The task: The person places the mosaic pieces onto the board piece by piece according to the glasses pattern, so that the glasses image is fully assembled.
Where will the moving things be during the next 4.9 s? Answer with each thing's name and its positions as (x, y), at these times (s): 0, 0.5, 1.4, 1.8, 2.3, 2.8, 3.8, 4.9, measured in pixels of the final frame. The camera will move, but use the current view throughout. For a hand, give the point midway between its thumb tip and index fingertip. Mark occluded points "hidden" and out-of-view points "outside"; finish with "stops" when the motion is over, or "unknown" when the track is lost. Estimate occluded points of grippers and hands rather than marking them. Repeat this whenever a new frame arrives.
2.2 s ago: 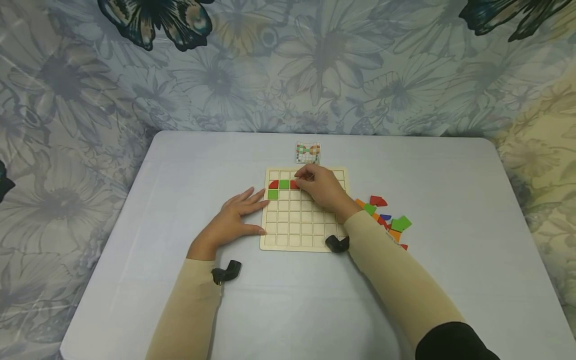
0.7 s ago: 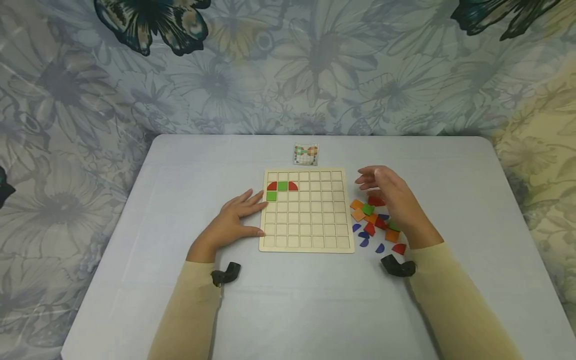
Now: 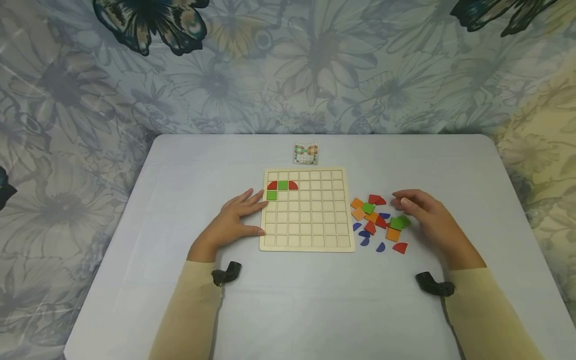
green square tile: (397, 223) (398, 220) (397, 216) (385, 209) (354, 209) (326, 203) (293, 195) (292, 195)
right hand: (406, 197) (397, 215) (405, 202) (396, 201) (361, 202) (334, 199) (302, 191) (302, 187)

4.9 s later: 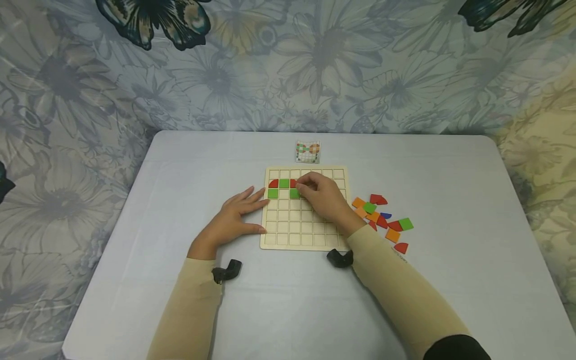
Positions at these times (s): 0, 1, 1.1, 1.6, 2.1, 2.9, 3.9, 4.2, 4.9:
green square tile: (370, 207) (370, 207) (370, 207) (370, 207) (370, 207) (370, 206) (374, 203) (378, 197) (353, 207)
right hand: (304, 185) (341, 175) (348, 176) (378, 179) (399, 184) (378, 206) (384, 205) (387, 198) (361, 206)

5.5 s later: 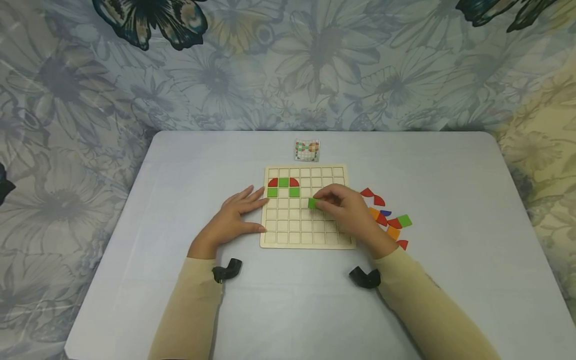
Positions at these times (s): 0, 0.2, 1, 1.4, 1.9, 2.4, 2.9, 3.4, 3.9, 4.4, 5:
green square tile: (312, 203) (302, 203) (283, 203) stops
right hand: (323, 202) (313, 201) (292, 200) (292, 200) (288, 195) (304, 183) (338, 175) (369, 170) (387, 167) (376, 181) (377, 192)

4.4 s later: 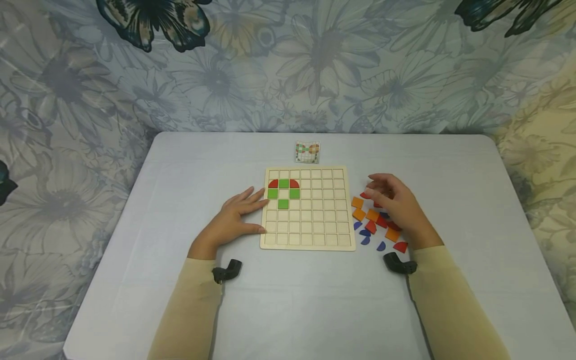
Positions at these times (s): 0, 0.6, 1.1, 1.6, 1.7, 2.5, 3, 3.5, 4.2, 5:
right hand: (376, 182) (377, 194) (377, 193) (377, 196) (377, 194) (371, 192) (368, 195) (371, 195) (366, 194) (364, 195)

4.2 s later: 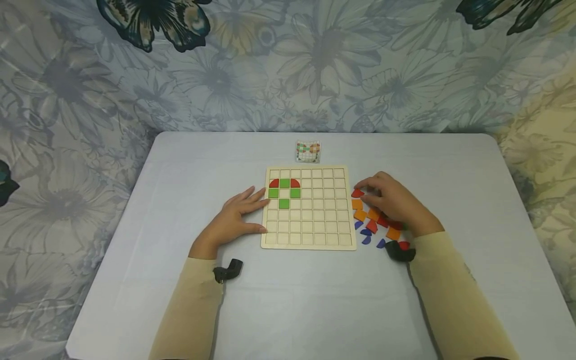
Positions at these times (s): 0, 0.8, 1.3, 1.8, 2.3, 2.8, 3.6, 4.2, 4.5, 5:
red quarter-circle tile: (357, 194) (357, 194) (332, 190) (293, 198) (273, 202) stops
right hand: (367, 194) (365, 194) (340, 191) (302, 197) (282, 200) (279, 202) (278, 198) (309, 181) (332, 174) (363, 172)

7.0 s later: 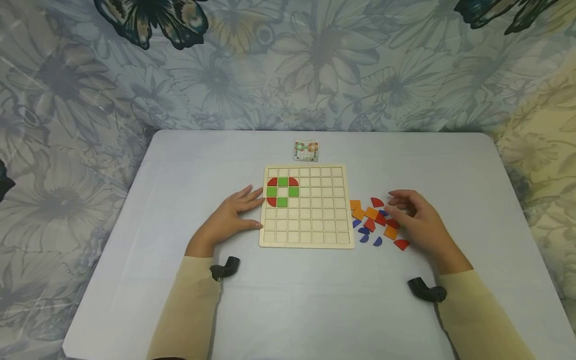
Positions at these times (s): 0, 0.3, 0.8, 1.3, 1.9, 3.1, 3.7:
red quarter-circle tile: (377, 202) (376, 202) (375, 200) (373, 198) (358, 191) (297, 200) (292, 201)
right hand: (396, 200) (386, 202) (383, 203) (378, 200) (364, 192) (307, 199) (302, 198)

